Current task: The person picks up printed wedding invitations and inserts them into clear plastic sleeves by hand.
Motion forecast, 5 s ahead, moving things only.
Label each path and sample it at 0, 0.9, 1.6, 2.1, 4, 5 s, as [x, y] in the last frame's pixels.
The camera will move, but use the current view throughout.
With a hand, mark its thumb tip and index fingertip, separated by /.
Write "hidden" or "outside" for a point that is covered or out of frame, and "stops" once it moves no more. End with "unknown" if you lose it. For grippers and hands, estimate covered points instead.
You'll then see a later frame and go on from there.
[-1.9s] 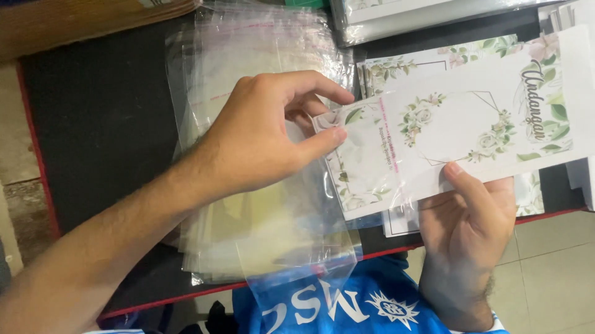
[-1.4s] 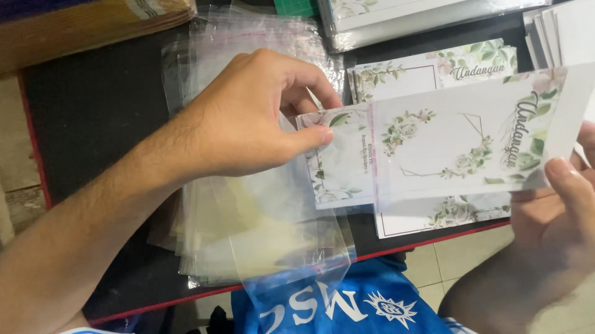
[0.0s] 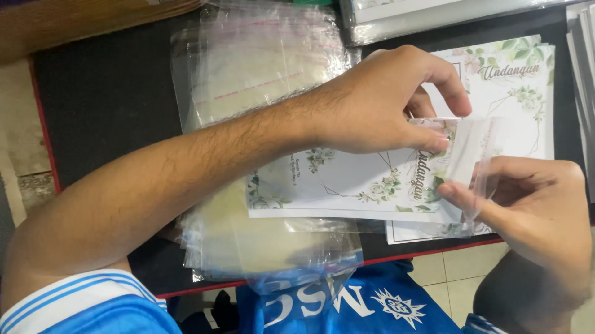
folded floral invitation: [363, 172] [380, 159] [382, 159] [382, 159] [356, 143] outside
clear plastic sleeve: [377, 176] [396, 163] [400, 163] [412, 162] [398, 137] outside
left hand: [446, 150]/[462, 121] [398, 124]/[421, 102] [396, 123]/[412, 107] [394, 127]/[408, 111] [397, 97]/[412, 74] unknown
right hand: [441, 193]/[457, 193] [465, 173]/[470, 176] [471, 169]/[478, 165] [477, 164]/[488, 158] [570, 171]/[549, 185] outside

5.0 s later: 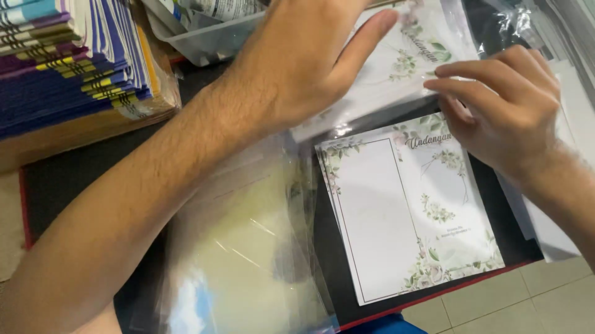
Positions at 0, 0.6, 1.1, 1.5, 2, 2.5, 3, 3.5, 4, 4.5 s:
folded floral invitation: [377, 74] [364, 49] [360, 60] stops
clear plastic sleeve: [390, 72] [380, 48] [376, 58] stops
right hand: [432, 79]/[431, 86] [427, 75]/[416, 77] [416, 85]/[412, 69] [406, 96]/[409, 73] [408, 84]/[406, 44] [348, 96]/[336, 39] [348, 98]/[339, 46] [349, 95]/[336, 45] [352, 93]/[342, 39] [353, 93]/[341, 42]

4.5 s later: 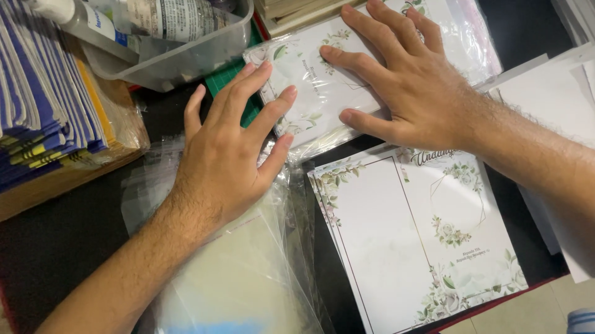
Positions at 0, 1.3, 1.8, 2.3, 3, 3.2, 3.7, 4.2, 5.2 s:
floral invitation sheet: [417, 236] [417, 236] [417, 236] [417, 236] [417, 236] [430, 235] [439, 304] [334, 276] [369, 283]
plain white paper insert: [553, 135] [553, 135] [553, 135] [553, 135] [553, 135] [555, 149] [587, 185] [588, 232] [458, 227]
left hand: [286, 137]/[292, 94] [288, 136]/[292, 93] [285, 137]/[287, 99] [316, 116]/[289, 89] outside/[486, 289] outside/[492, 306] outside outside outside
right hand: [345, 117]/[326, 53] [344, 119]/[333, 49] [401, 79]/[390, 17] [580, 184]/outside [558, 254]/outside outside outside outside outside/[544, 298]

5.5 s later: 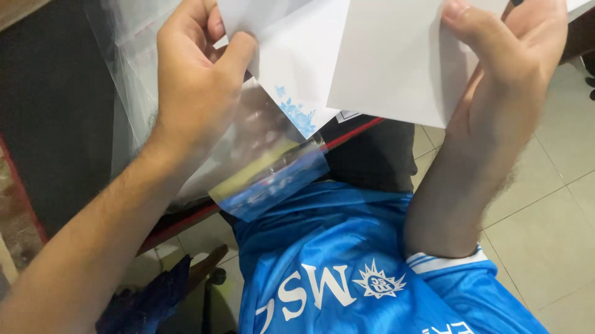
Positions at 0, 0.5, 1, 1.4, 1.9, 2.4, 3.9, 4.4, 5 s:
floral invitation sheet: [297, 46] [285, 44] [306, 17] [301, 17] [361, 37] [361, 29] [359, 32] [360, 33] [468, 3]
plain white paper insert: [404, 56] [394, 63] outside [366, 27] hidden hidden hidden hidden hidden
left hand: [243, 42]/[212, 45] [273, 95]/[272, 47] [270, 104]/[259, 65] [262, 110]/[249, 67] [312, 148]/[296, 72] [318, 146]/[289, 20] [322, 150]/[307, 37] [324, 150]/[307, 31] [173, 36]/[100, 17]
right hand: [451, 11]/outside [406, 71]/[447, 21] outside [362, 11]/outside [375, 15]/outside [412, 14]/outside [377, 17]/outside [373, 17]/outside outside

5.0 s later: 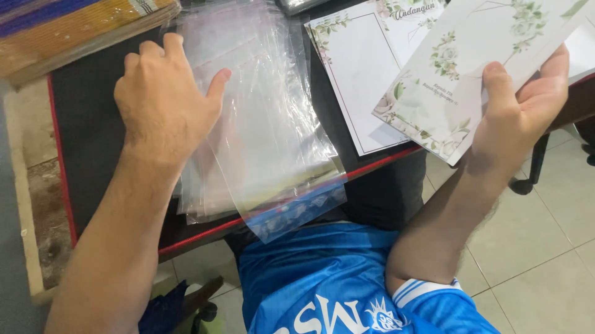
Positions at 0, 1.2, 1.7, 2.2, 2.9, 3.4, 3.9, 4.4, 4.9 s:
floral invitation sheet: [474, 70] [393, 78] [397, 76] [407, 70] [429, 55] [421, 52] [412, 60] [408, 57] [403, 57]
clear plastic sleeve: [244, 107] [247, 90] [241, 87] [251, 95] [245, 114] [243, 121] [244, 119] [246, 121] [248, 123]
left hand: [227, 72]/[173, 53] [247, 60]/[196, 10] [236, 47]/[232, 29] [267, 88]/[262, 58] [276, 94]/[271, 77] [280, 109]/[280, 85] [282, 99]/[280, 75] [281, 104]/[285, 72] [286, 112]/[293, 79]
right hand: [494, 66]/[528, 18] [411, 70]/[428, 27] [415, 73]/[430, 30] [421, 73]/[437, 23] [434, 67]/[467, 13] [430, 66]/[509, 16] [436, 61]/[501, 20] [435, 62]/[483, 21] [432, 48]/[474, 18]

